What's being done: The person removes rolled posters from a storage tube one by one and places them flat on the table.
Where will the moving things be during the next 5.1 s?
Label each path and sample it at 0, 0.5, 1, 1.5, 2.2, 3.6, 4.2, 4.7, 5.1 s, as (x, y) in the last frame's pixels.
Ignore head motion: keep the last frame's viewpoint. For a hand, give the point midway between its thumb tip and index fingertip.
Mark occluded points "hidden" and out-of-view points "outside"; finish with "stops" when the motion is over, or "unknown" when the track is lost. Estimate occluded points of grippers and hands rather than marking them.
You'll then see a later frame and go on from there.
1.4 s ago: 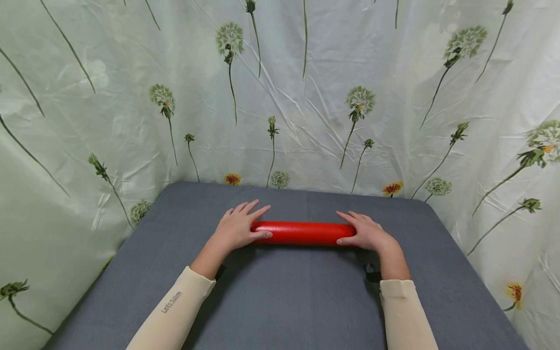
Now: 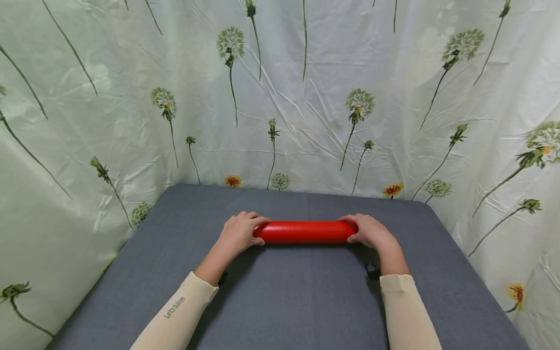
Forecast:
red storage tube: (306, 232) (307, 228) (307, 225) (306, 222) (303, 220) (306, 220) (308, 219) (310, 218) (316, 218)
right hand: (343, 232) (341, 226) (340, 222) (338, 218) (338, 215) (320, 207) (302, 211) (294, 215) (291, 218)

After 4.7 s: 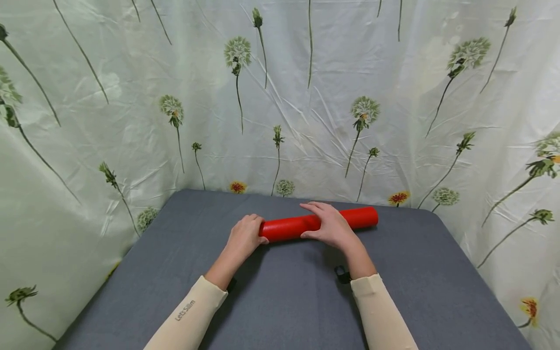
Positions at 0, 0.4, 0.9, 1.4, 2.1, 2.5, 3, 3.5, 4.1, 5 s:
red storage tube: (314, 225) (320, 224) (327, 225) (333, 226) (333, 225) (332, 226) (335, 226) (338, 227) (338, 227) (344, 228)
left hand: (264, 234) (270, 234) (278, 234) (283, 235) (283, 235) (270, 216) (271, 230) (271, 235) (269, 238) (266, 239)
right hand: (299, 221) (295, 224) (289, 231) (286, 234) (285, 233) (285, 234) (286, 234) (287, 234) (288, 235) (294, 235)

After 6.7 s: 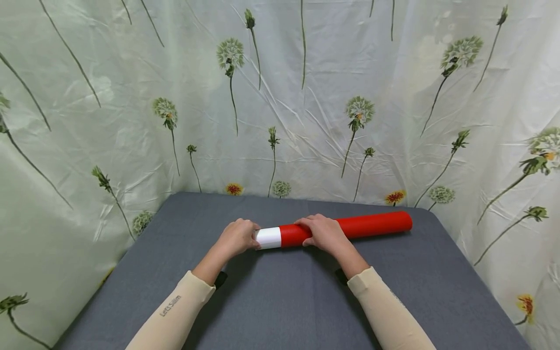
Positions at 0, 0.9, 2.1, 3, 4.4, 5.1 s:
red storage tube: (347, 228) (350, 228) (357, 229) (364, 228) (373, 228) (377, 228)
left hand: (258, 241) (254, 243) (249, 244) (242, 244) (234, 244) (227, 244)
right hand: (296, 235) (300, 235) (308, 236) (314, 235) (325, 233) (329, 233)

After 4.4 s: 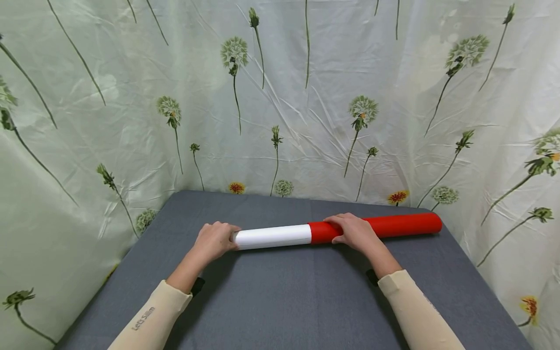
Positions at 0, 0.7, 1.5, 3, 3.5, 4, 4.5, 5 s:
red storage tube: (375, 227) (380, 228) (383, 228) (383, 228) (386, 227) (389, 228) stops
white rolled poster: (273, 236) (272, 237) (269, 236) (261, 237) (260, 237) stops
left hand: (236, 242) (229, 242) (222, 243) (206, 244) (201, 244) (197, 243) (192, 243) (189, 240)

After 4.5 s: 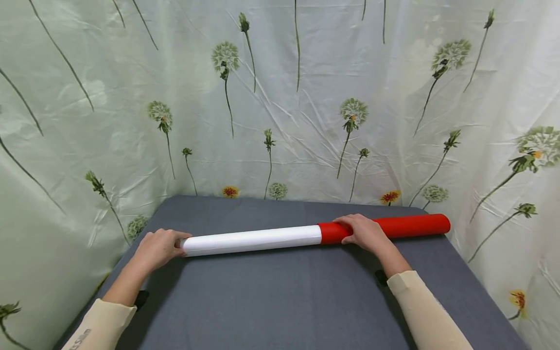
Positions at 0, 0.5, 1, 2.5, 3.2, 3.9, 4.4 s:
red storage tube: (385, 228) (385, 228) (389, 235) (385, 237) (384, 235) (358, 225) (337, 217)
white rolled poster: (252, 240) (251, 243) (251, 250) (251, 254) (251, 254) (263, 249) (280, 244)
left hand: (185, 248) (182, 246) (186, 241) (190, 237) (188, 238) (198, 241) (214, 240)
right hand: (337, 233) (338, 233) (337, 232) (415, 235) (429, 242) (396, 230) (372, 222)

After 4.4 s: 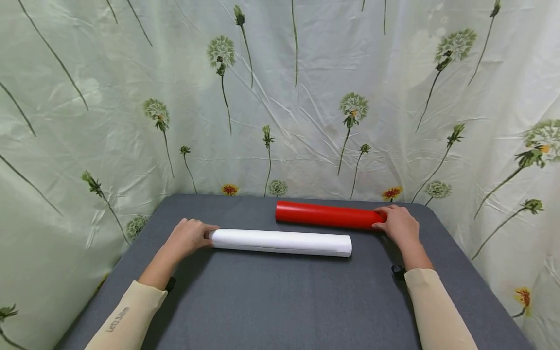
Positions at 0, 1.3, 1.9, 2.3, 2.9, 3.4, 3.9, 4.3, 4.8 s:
red storage tube: (336, 217) (310, 211) stops
white rolled poster: (280, 242) (308, 237) (310, 236) (311, 236) (310, 240) (301, 256) (303, 268) (307, 260) (305, 254)
left hand: (213, 239) (245, 234) (245, 235) (271, 232) (289, 240) (291, 267) (307, 280) (311, 265) (305, 260)
right hand: (374, 219) (342, 211) (329, 236) (328, 239) (329, 240) (320, 245) (323, 244) (315, 251) (316, 245)

